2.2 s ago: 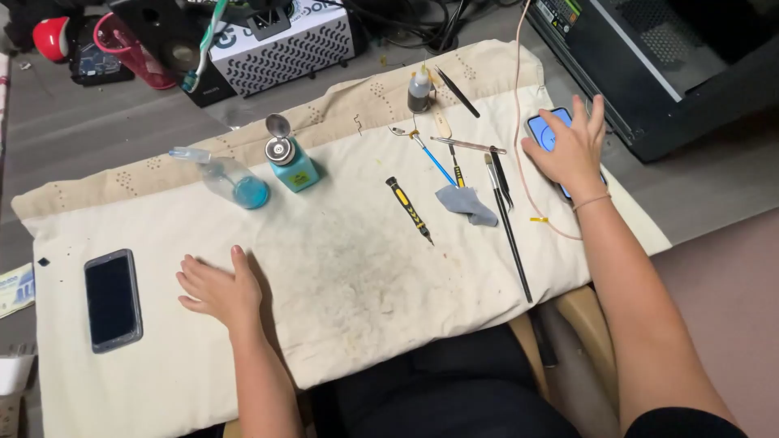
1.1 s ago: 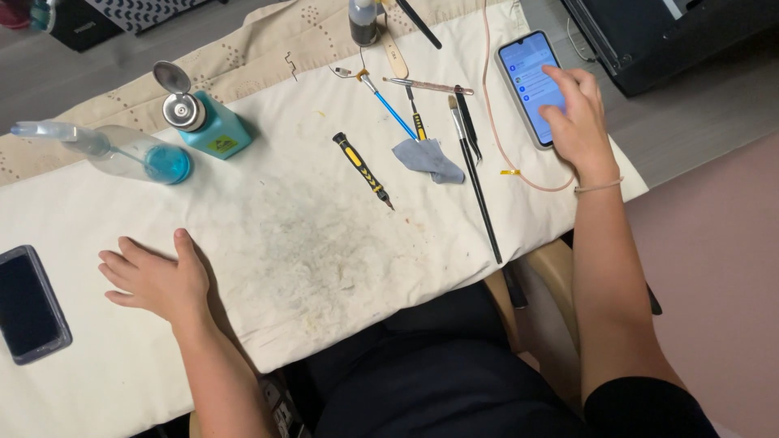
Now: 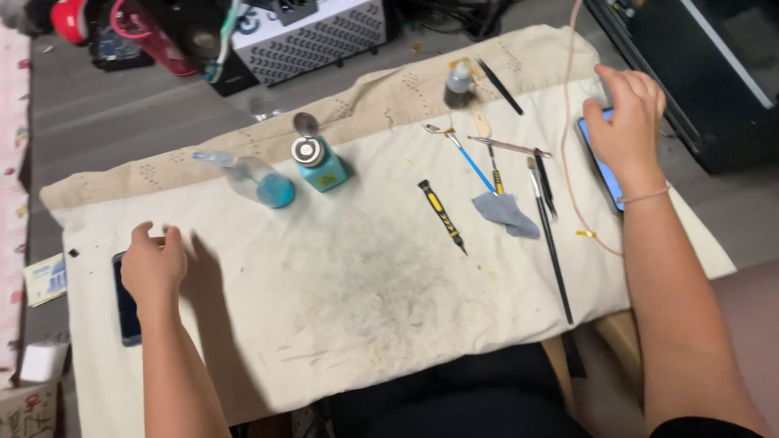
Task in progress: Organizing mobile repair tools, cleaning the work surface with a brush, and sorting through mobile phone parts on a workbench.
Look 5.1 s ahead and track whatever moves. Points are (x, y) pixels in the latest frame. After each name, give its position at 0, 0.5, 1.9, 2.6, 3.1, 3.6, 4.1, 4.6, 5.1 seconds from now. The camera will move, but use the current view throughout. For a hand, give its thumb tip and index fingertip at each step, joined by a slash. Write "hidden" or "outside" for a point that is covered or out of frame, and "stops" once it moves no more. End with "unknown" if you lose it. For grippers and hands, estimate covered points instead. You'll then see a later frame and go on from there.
clear spray bottle with blue liquid: (257, 181) (257, 181) (257, 181) (257, 181) (247, 171) stops
teal pump dispenser bottle: (319, 163) (319, 163) (319, 163) (319, 163) (316, 152) (382, 84) (407, 86) stops
small dropper bottle with dark liquid: (458, 85) (458, 85) (458, 85) (458, 85) (458, 85) (458, 85) (458, 85) (458, 85) (442, 77)
left hand: (167, 231)/(150, 227) (153, 177)/(140, 160) (133, 161)/(121, 163) (252, 181)/(178, 180) (276, 175)/(222, 162) stops
right hand: (592, 105)/(597, 70) (523, 55)/(519, 36) (531, 38)/(533, 40) (379, 175)/(396, 120) (308, 181)/(320, 124) (366, 106)/(394, 62) (396, 102)/(425, 64) (446, 123)/(461, 95) (435, 102)/(443, 90)

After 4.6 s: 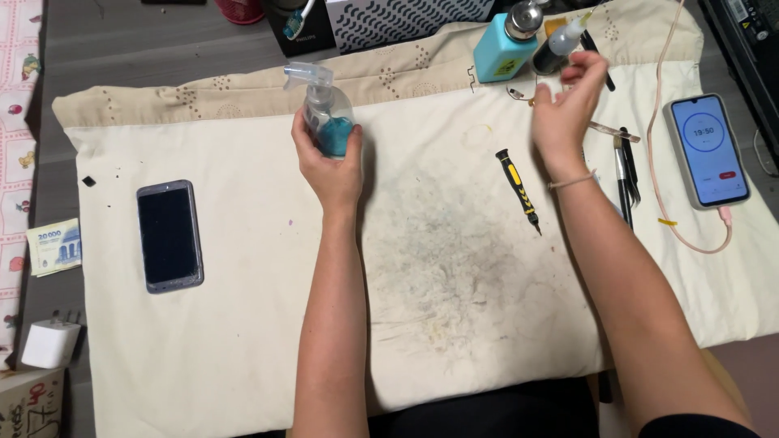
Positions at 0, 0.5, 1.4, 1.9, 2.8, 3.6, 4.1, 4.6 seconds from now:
clear spray bottle with blue liquid: (327, 118) (328, 117) (454, 47) stops
small dropper bottle with dark liquid: (557, 47) (542, 39) (536, 46) stops
straight black tweezers: (596, 56) (596, 56) (596, 56) (588, 49) (578, 54) (581, 72) stops
small grey-blue wiping cloth: (594, 188) (594, 188) (594, 188) (594, 188) (594, 188) (588, 189) (505, 240) (505, 240)
long black paintbrush: (624, 195) (624, 195) (624, 195) (624, 195) (624, 195) (624, 195) (643, 209) (653, 173)
left hand: (353, 128)/(306, 105) (355, 128)/(306, 105) (473, 70)/(437, 25) (450, 88)/(406, 56) (433, 163)/(399, 137) (435, 163)/(401, 138) (466, 191)/(474, 179) (451, 179)/(435, 158)
right hand: (543, 90)/(573, 58) (527, 68)/(538, 55) (641, 91)/(643, 73) (606, 74)/(600, 77) (563, 77)/(569, 81) (610, 192)/(606, 183) (612, 230)/(634, 216) (629, 196)/(643, 180)

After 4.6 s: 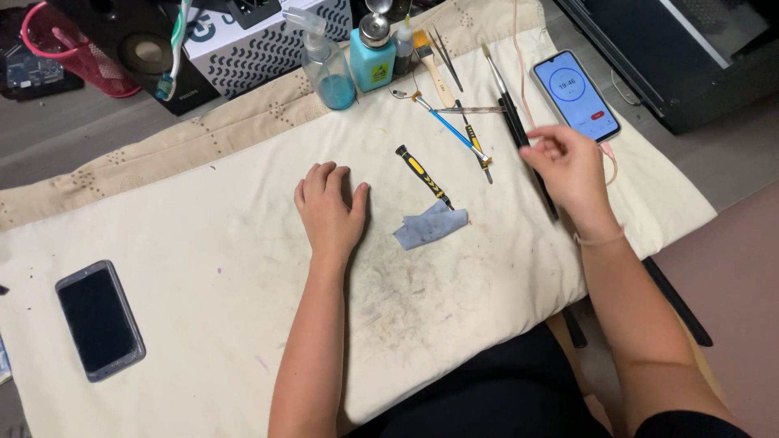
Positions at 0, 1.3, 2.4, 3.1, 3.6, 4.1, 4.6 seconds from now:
long black paintbrush: (520, 131) (483, 96) (472, 79) stops
silver metal spudger: (470, 109) (470, 109) (539, 53) (496, 93) (500, 67) (465, 42) (466, 58)
curved black tweezers: (515, 118) (515, 118) (515, 118) hidden hidden hidden (518, 135)
right hand: (523, 155)/(528, 138) (516, 147)/(522, 151) (528, 76)/(540, 79) (497, 123)/(505, 113) (513, 90)/(512, 84) (469, 57)/(468, 54) (496, 104)/(509, 99)

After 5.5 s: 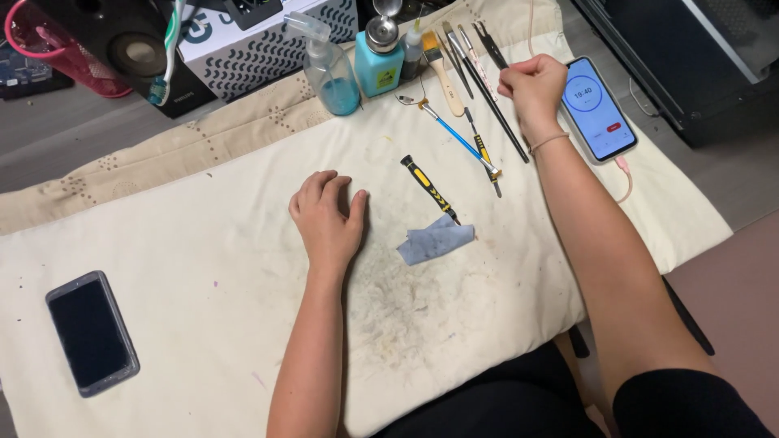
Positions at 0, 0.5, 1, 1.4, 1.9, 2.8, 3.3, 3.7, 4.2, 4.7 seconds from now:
yellow and black pry tool: (482, 150) (482, 150) (487, 152) (528, 66) (493, 40) (507, 58) stops
blue-handled small brush: (460, 139) (460, 139) (460, 139) (460, 139) (460, 139) (532, 50) (506, 39) (512, 52) stops
yellow and black screwdriver: (430, 189) (430, 189) (430, 189) (430, 189) (430, 189) (430, 189) (430, 189) (430, 189) (432, 179) (454, 59)
right hand: (503, 74)/(513, 74) (497, 87)/(502, 86) (478, 130)/(479, 126) (527, 33)/(518, 27) (504, 38)/(503, 33) (543, 70)/(539, 65) (523, 54)/(513, 51) (495, 63)/(503, 54) (443, 198)/(447, 191) (462, 81)/(464, 67)

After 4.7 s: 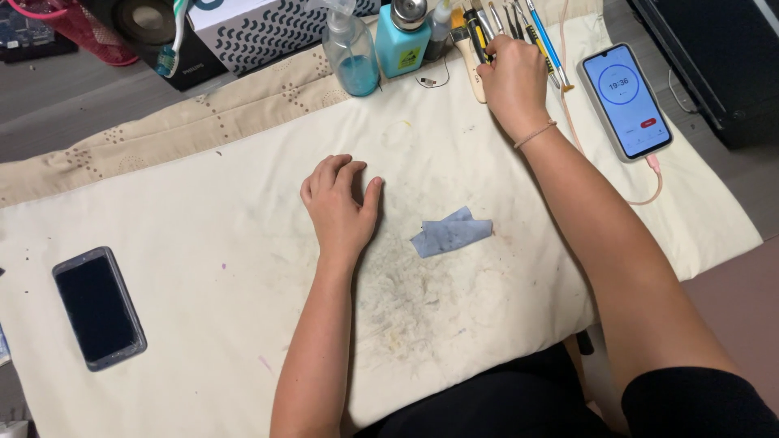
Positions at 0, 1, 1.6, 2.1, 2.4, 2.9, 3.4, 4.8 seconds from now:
small grey-blue wiping cloth: (450, 232) (371, 141) (312, 123) stops
yellow and black screwdriver: (481, 43) (488, 74) stops
small open cardboard box: hidden outside outside outside outside (275, 306) (312, 307) (293, 351)
gold Samsung phone: hidden hidden outside outside outside (259, 306) (314, 286) (185, 336)
small blue and white phone: hidden hidden outside outside outside (300, 246) (347, 251) hidden
left hand: (377, 180)/(363, 168) (359, 149)/(355, 148) (120, 351)/(59, 366) outside outside (305, 359)/(274, 365) (363, 353)/(322, 337) (178, 337)/(211, 348)
right hand: (488, 67)/(491, 51) (461, 114)/(458, 111) (476, 105)/(469, 97) unknown

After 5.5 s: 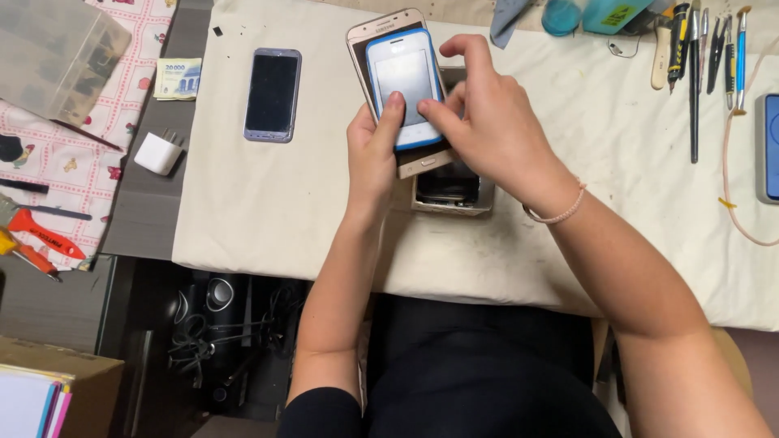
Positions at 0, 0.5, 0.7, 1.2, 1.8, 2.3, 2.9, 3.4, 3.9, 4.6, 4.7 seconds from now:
gold Samsung phone: (398, 94) (350, 123) (353, 126) (353, 126) (360, 124) (353, 112) (344, 97) (346, 99) (449, 130) (445, 151) (445, 151)
small blue and white phone: (405, 89) (361, 123) (364, 127) (364, 129) (373, 124) (364, 110) (357, 95) (362, 94) (461, 132) (408, 123) (407, 117)
stack of cracked black phones: (448, 183) (454, 137) (455, 135) (451, 125) (442, 129) (520, 102) (508, 104) (510, 98) (619, 67) (558, 81) (536, 89)
left hand: (397, 96)/(408, 95) (354, 116)/(328, 110) (355, 126)/(326, 122) (355, 122)/(336, 131) (365, 118)/(341, 117) (354, 105)/(333, 107) (343, 92)/(329, 85) (350, 95)/(332, 88) (461, 136)/(433, 112) (413, 131)/(398, 142) (413, 136)/(400, 139)
right hand: (427, 104)/(446, 61) (456, 88)/(458, 104) (445, 87)/(455, 111) (446, 105)/(446, 111) (435, 132)/(463, 96) (537, 91)/(540, 94) (487, 104)/(490, 90) (510, 87)/(507, 73) (692, 33)/(676, 27) (565, 52)/(556, 40) (517, 71)/(532, 47)

